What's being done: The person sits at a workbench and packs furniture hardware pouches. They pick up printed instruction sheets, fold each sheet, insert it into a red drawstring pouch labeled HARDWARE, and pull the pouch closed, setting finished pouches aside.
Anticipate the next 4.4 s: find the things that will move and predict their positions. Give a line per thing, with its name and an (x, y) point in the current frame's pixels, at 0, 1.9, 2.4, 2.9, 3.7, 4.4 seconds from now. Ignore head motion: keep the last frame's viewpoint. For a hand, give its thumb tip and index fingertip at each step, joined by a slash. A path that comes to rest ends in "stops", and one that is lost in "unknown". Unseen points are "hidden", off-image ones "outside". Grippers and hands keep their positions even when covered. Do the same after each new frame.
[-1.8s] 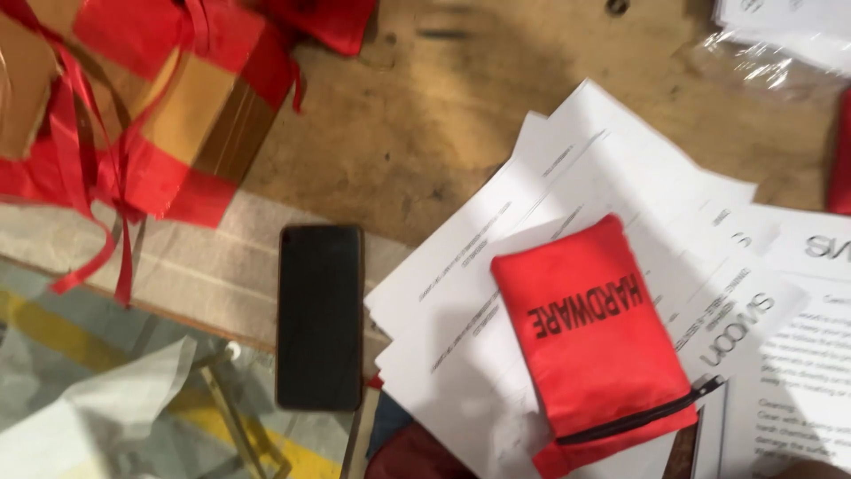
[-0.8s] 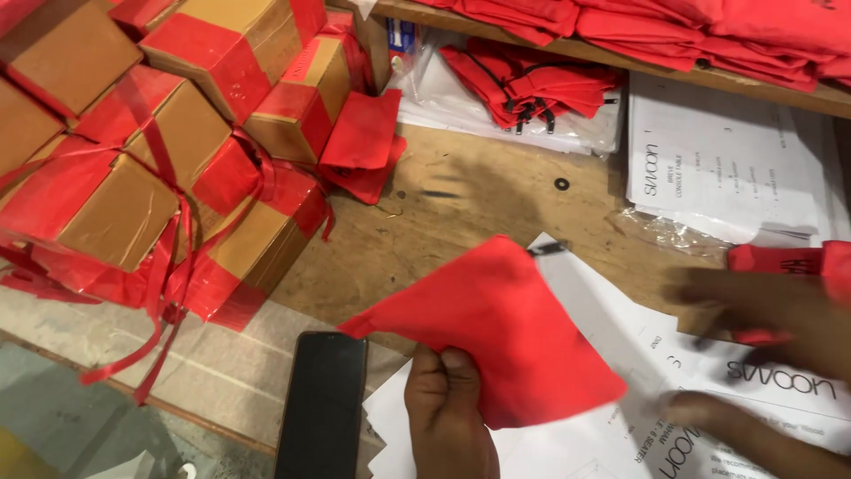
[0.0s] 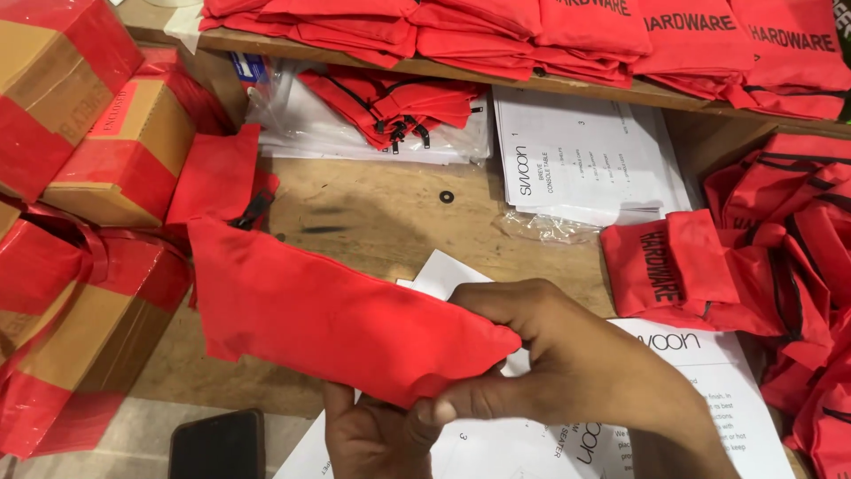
dining table assembly instruction sheet: (512, 446) (512, 446) (512, 446) (512, 446) (477, 462) (467, 438)
stack of assembly instruction sheets: (445, 282) (445, 282) (445, 282) (445, 282) (445, 282) (352, 468)
left hand: (445, 390)/(360, 311) (525, 442)/(499, 379) (514, 419)/(497, 388) (517, 437)/(499, 377) outside outside

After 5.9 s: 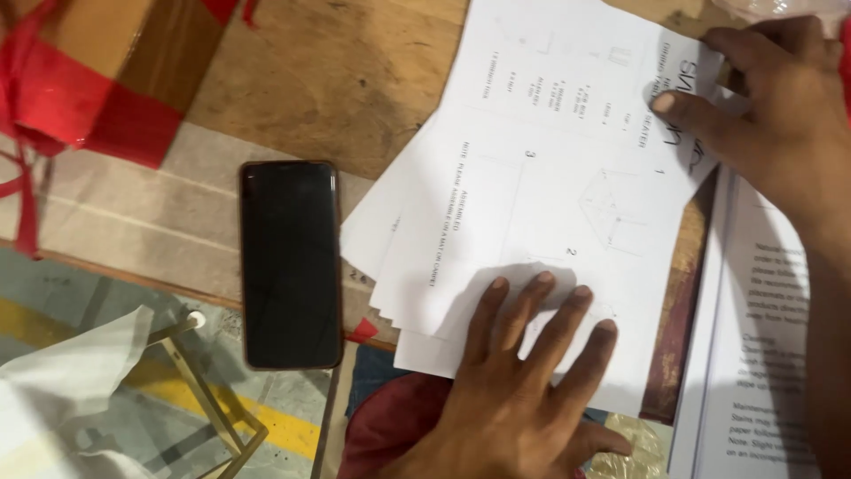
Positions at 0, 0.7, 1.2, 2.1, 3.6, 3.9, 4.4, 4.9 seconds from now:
dining table assembly instruction sheet: (558, 200) (570, 192) (566, 191) (571, 185) (574, 210) (583, 208) (584, 212) (690, 336)
wood care instruction sheet: (771, 333) (771, 333) (771, 333) (771, 333) (764, 371) (835, 319) (683, 278) (739, 332)
left hand: (631, 445)/(605, 339) (673, 395)/(646, 355) (580, 314)/(609, 290) (571, 310)/(595, 288) (587, 320)/(593, 286) (584, 318)/(593, 287) (552, 322)/(573, 293) outside/(664, 380)
right hand: (664, 113)/(724, 53) (651, 109)/(702, 59) (646, 110)/(697, 51) unknown

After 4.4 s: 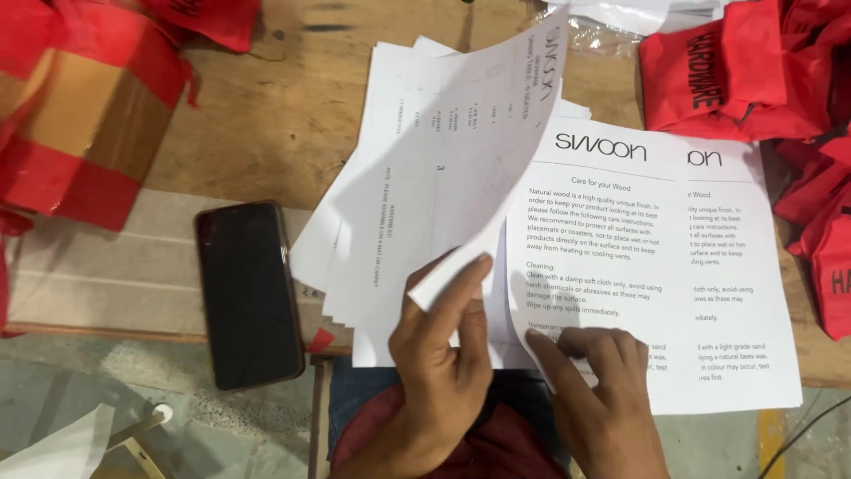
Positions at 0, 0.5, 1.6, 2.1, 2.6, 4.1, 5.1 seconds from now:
dining table assembly instruction sheet: (465, 186) (526, 240) (623, 230) (671, 221) (628, 201) (690, 172) (663, 199)
wood care instruction sheet: (592, 253) (657, 294) (735, 313) hidden hidden hidden hidden
left hand: (482, 294)/(488, 262) (616, 428)/(581, 326) (717, 413)/(664, 304) (750, 389)/(749, 296) (535, 202)/(525, 123) (542, 225)/(560, 167) (541, 245)/(583, 211)
right hand: (554, 378)/(535, 335) (578, 418)/(582, 369) (688, 367)/(698, 333) (742, 348)/(750, 303) (815, 204)/(811, 183) (685, 274)/(733, 225) (586, 313)/(606, 212)

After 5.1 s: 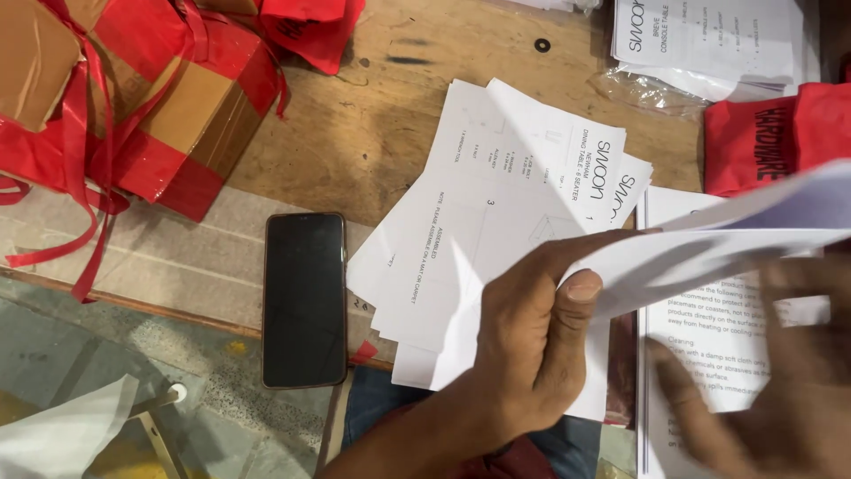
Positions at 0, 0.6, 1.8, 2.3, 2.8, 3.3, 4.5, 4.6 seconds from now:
dining table assembly instruction sheet: (705, 246) (712, 290) (689, 325) (683, 293) (676, 262) (744, 327) (666, 366) (673, 363)
left hand: (584, 277)/(624, 251) (635, 300)/(635, 274) (567, 242)/(610, 215) (813, 323)/(819, 308) (599, 205)/(607, 204) (674, 299)/(672, 288) (538, 313)/(565, 313) (538, 312)/(567, 309)
right hand: (617, 352)/(644, 255) (708, 311)/(736, 225) (761, 329)/(740, 288) (724, 367)/(705, 333) (717, 370)/(785, 291) (798, 311)/(782, 299) (734, 333)/(733, 298) (722, 349)/(720, 316)

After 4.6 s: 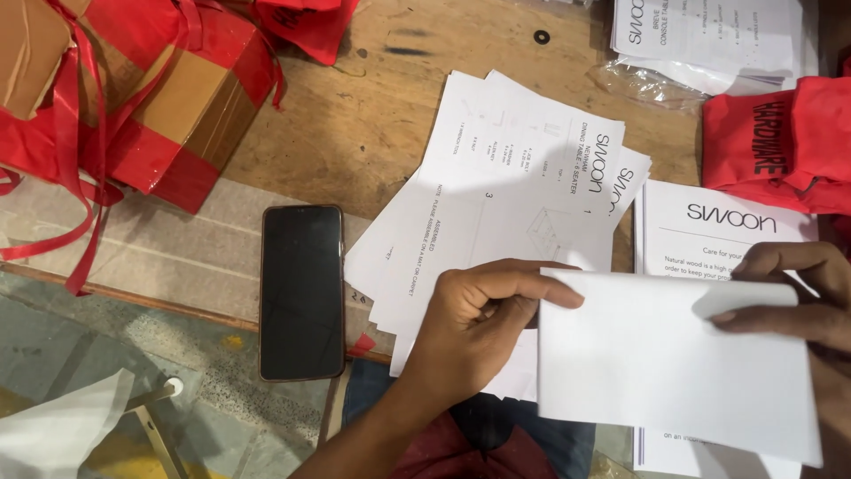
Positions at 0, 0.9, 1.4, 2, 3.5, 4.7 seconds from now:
dining table assembly instruction sheet: (675, 359) (641, 336) (672, 314) (665, 364) (618, 395) hidden
left hand: (541, 307)/(571, 304) (587, 332)/(615, 310) (582, 361)/(590, 317) (581, 386)/(593, 345) (590, 365)/(598, 353) (533, 334)/(531, 339)
right hand: (723, 346)/(722, 313) (677, 333)/(671, 281) (709, 309)/(709, 298) (721, 335)/(725, 339) (705, 405)/(705, 385) unknown

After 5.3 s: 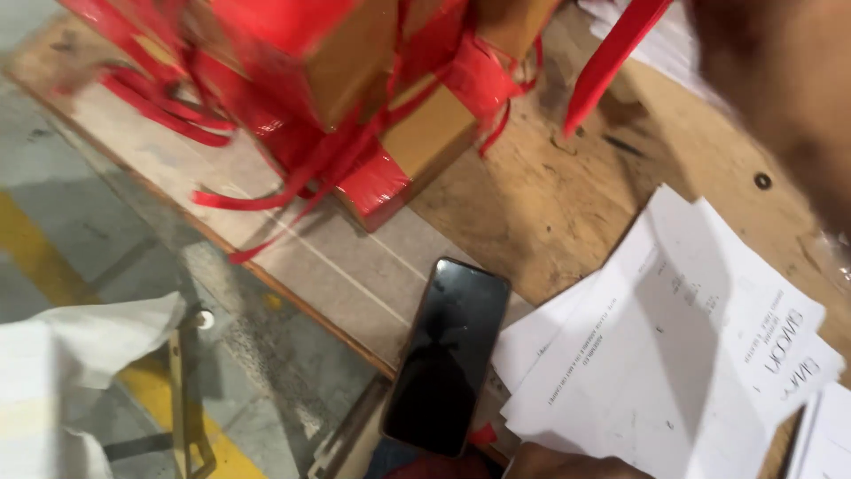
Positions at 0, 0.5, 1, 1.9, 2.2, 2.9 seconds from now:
red HARDWARE pouch: (614, 56) (775, 274) (678, 392) (694, 404) (698, 412) (684, 404)
right hand: (688, 43)/(673, 26) outside (793, 470)/(772, 437) outside outside outside

